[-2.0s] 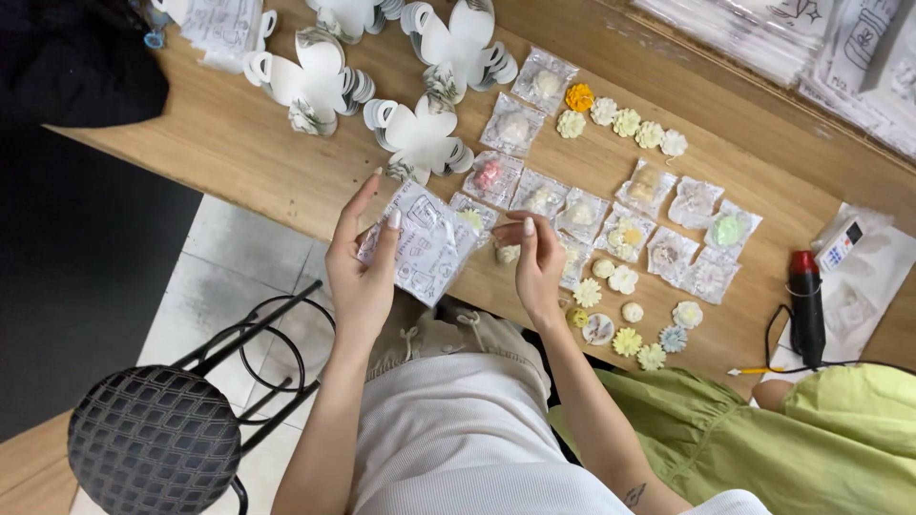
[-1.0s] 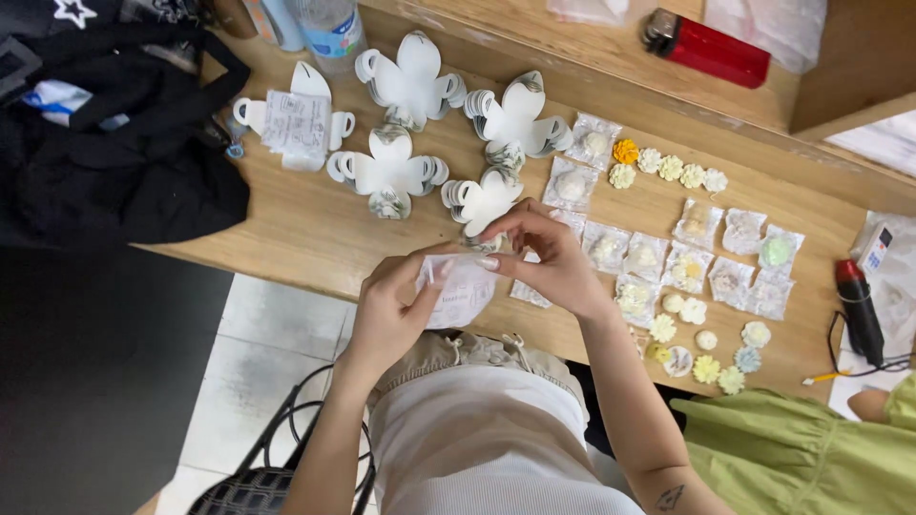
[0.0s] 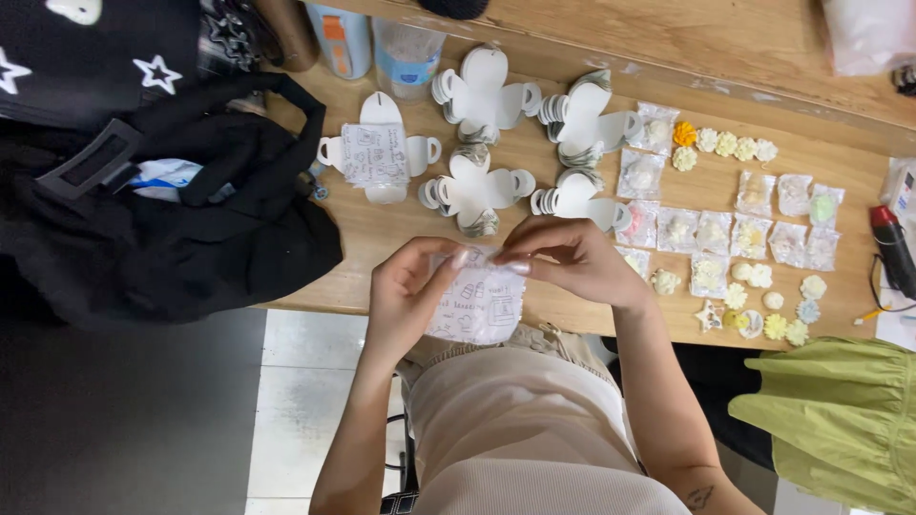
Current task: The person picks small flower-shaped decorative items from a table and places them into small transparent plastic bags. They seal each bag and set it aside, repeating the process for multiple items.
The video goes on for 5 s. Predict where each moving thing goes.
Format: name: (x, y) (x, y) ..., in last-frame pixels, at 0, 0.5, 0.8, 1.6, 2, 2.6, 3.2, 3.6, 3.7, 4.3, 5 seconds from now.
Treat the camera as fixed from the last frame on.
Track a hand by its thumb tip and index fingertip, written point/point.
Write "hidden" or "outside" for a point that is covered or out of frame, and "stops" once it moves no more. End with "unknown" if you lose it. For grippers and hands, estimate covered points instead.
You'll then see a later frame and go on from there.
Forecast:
empty printed plastic bag: (474, 298) (469, 255) (397, 178) (371, 147) (372, 163) (394, 173) (444, 151) stops
left hand: (452, 266)/(457, 250) (466, 301)/(462, 235) (391, 179)/(384, 162) (403, 163)/(394, 135) (408, 168)/(392, 161) (407, 148)/(393, 156) (391, 137)/(393, 167) (564, 246)/(565, 252) (632, 275)/(622, 273) (640, 337)/(614, 322) (593, 356)/(572, 339)
right hand: (519, 276)/(501, 262) (510, 237)/(485, 234) (512, 236)/(493, 212) (551, 255)/(536, 236) (570, 269)/(556, 254) (590, 299)/(576, 288) (621, 285)/(611, 299) (677, 284)/(664, 290) (702, 278)/(683, 284) (797, 253)/(783, 249) (778, 316)/(781, 308)

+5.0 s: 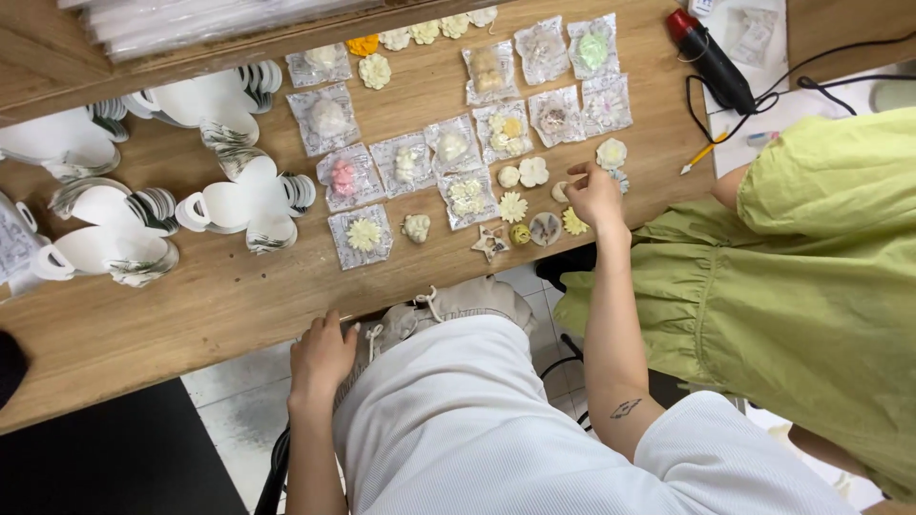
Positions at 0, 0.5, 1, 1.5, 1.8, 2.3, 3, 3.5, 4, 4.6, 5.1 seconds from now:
clear printed plastic bag: (542, 51) (542, 51) (542, 51) (542, 51) (542, 51) (577, 48) (325, 200) outside outside outside outside
beige rose-shaped decoration: (542, 53) (542, 53) (542, 53) (542, 53) (542, 53) (570, 56) (305, 206) outside hidden hidden hidden
left hand: (355, 330)/(336, 319) (348, 303)/(328, 286) (358, 255)/(353, 234) (335, 254)/(324, 223) (329, 317)/(312, 297) (357, 285)/(346, 263) (386, 226)/(370, 189) (257, 263)/(220, 235) (175, 281)/(178, 218) (148, 248)/(163, 210) (176, 253)/(99, 219)
right hand: (567, 184)/(575, 170) (610, 185)/(612, 174) (522, 193)/(517, 186) (485, 148)/(480, 134) (562, 73)/(579, 63) (613, 47)/(601, 40) (438, 139)/(432, 144) (301, 234)/(304, 169) (246, 237)/(234, 224) (218, 232)/(214, 219) (187, 212)/(211, 210)

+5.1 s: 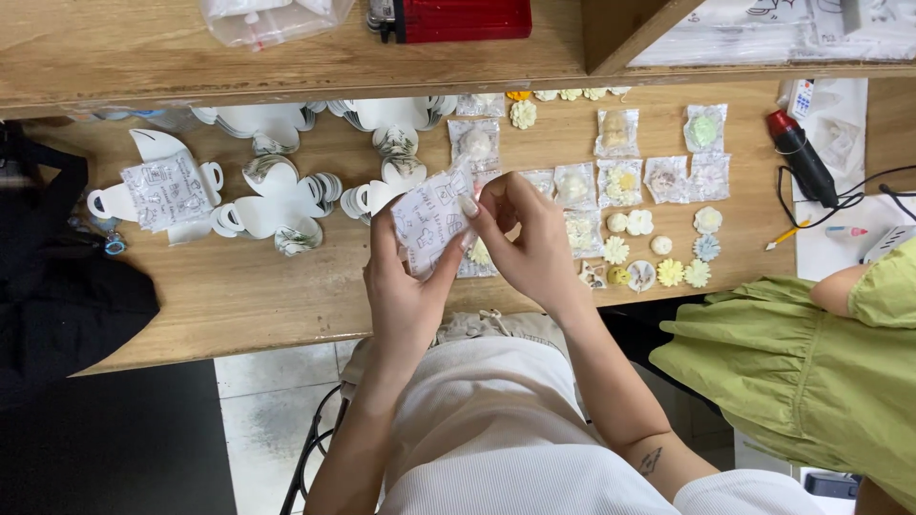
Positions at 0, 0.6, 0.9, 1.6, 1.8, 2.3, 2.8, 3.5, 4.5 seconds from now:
clear printed plastic bag: (434, 217) (466, 226) (462, 227) (465, 221) (477, 228) (522, 231) (473, 231) (469, 314) (480, 287)
beige rose-shaped decoration: hidden (484, 228) (456, 218) (448, 213) (460, 223) (541, 238) (623, 174) (571, 120) (570, 118)
left hand: (460, 238)/(417, 197) (428, 234)/(435, 196) (424, 210)/(441, 186) (420, 219)/(409, 176) (417, 220)/(428, 190) (463, 216)/(472, 192) (440, 236)/(440, 219) (434, 325)/(429, 306) (446, 301)/(438, 283)
right hand: (475, 207)/(492, 209) (512, 221)/(520, 214) (487, 285)/(492, 275) (483, 263)/(483, 217) (466, 263)/(477, 206) (519, 271)/(533, 218) (600, 196)/(605, 170) (561, 139)/(579, 116) (567, 128)/(587, 120)

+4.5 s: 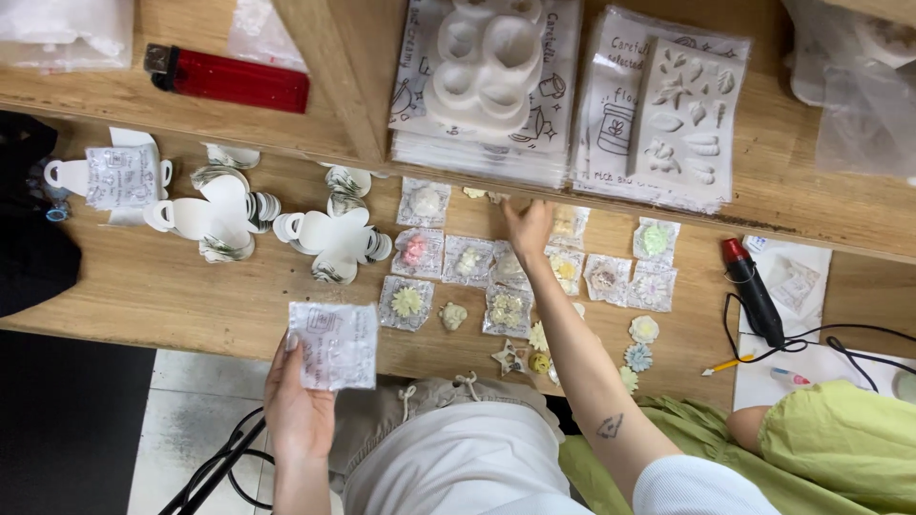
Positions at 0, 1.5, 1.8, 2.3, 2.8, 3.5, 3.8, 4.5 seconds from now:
clear printed plastic bag: (334, 345) (355, 333) (330, 317) (300, 314) (279, 346) (224, 308) (249, 317) (228, 323)
left hand: (297, 351)/(300, 331) (316, 302)/(304, 251) (296, 308)/(277, 261) (280, 304)/(276, 280) (248, 295)/(245, 294) (189, 350)/(157, 288) (215, 336)/(237, 312) (203, 382)/(135, 301)
right hand: (499, 203)/(522, 200) (415, 301)/(446, 259) (386, 283)/(407, 245) (325, 309)/(324, 271) (307, 313)/(307, 296) (253, 355)/(244, 343) (231, 413)/(230, 377) (282, 340)/(315, 285)

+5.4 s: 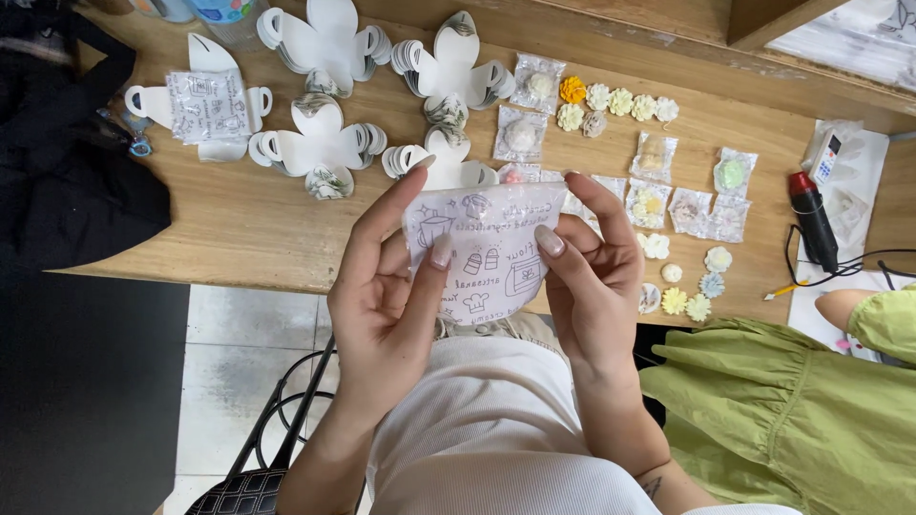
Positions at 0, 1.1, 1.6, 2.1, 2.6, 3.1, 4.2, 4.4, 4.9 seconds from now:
clear printed plastic bag: (481, 250) (484, 248) (475, 255) (405, 238) (301, 183) (213, 107) (252, 115) (249, 116) (226, 93)
left hand: (445, 257)/(415, 177) (465, 245)/(426, 199) (434, 241)/(434, 203) (367, 259)/(357, 203) (260, 198)/(264, 170) (190, 97)/(167, 84) (291, 96)/(274, 102) (282, 88)/(267, 99) (207, 44)/(208, 60)
right hand: (550, 241)/(573, 182) (541, 241)/(569, 204) (533, 237)/(555, 196) (436, 198)/(443, 175) (324, 179)/(331, 142) (360, 176)/(368, 153) (485, 260)/(480, 246) (532, 288)/(524, 276) (555, 299)/(549, 303)

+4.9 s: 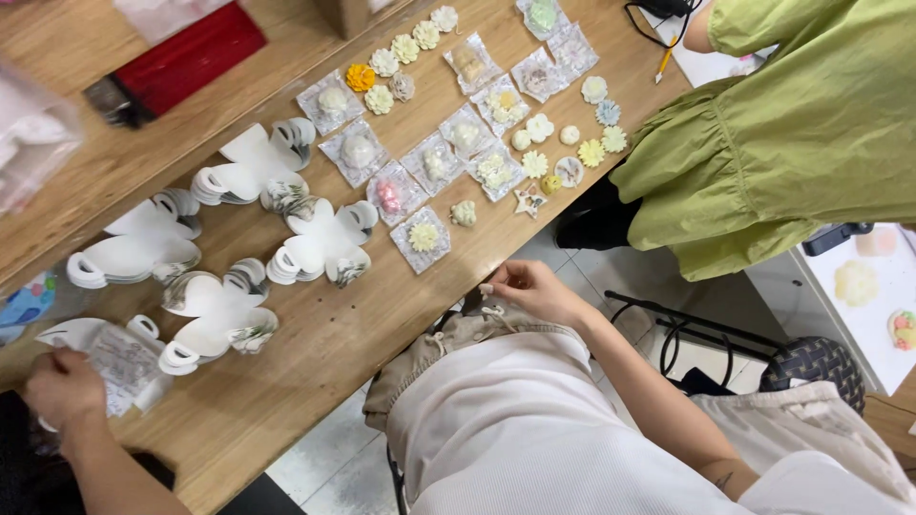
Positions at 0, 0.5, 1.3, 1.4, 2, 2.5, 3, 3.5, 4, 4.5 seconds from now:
clear printed plastic bag: (117, 366) (152, 355) stops
bagged tan decoration: (471, 61) (471, 61) (459, 99) (458, 96) (501, 110) (529, 232) (513, 239) (523, 236) stops
round cream flower decoration: (594, 89) (594, 89) (594, 89) (594, 89) (594, 89) (594, 89) (594, 89) (594, 89) (594, 89) (607, 105)
left hand: (62, 353)/(76, 361) (250, 379)/(245, 386) (430, 349)/(403, 354) (439, 333)/(412, 334) (445, 299)/(425, 289) (491, 275)/(485, 262) (486, 277)/(478, 260) (485, 269)/(476, 256) (489, 269)/(479, 255) (493, 295)/(478, 287)
right hand: (488, 287)/(490, 291) (534, 195)/(548, 204) (450, 99)/(466, 77) (446, 98)/(468, 60) (486, 139)/(500, 106) (512, 253)/(535, 220) (508, 263)/(521, 236) (548, 223)/(546, 209) (602, 132)/(615, 109) (594, 116)/(614, 97)

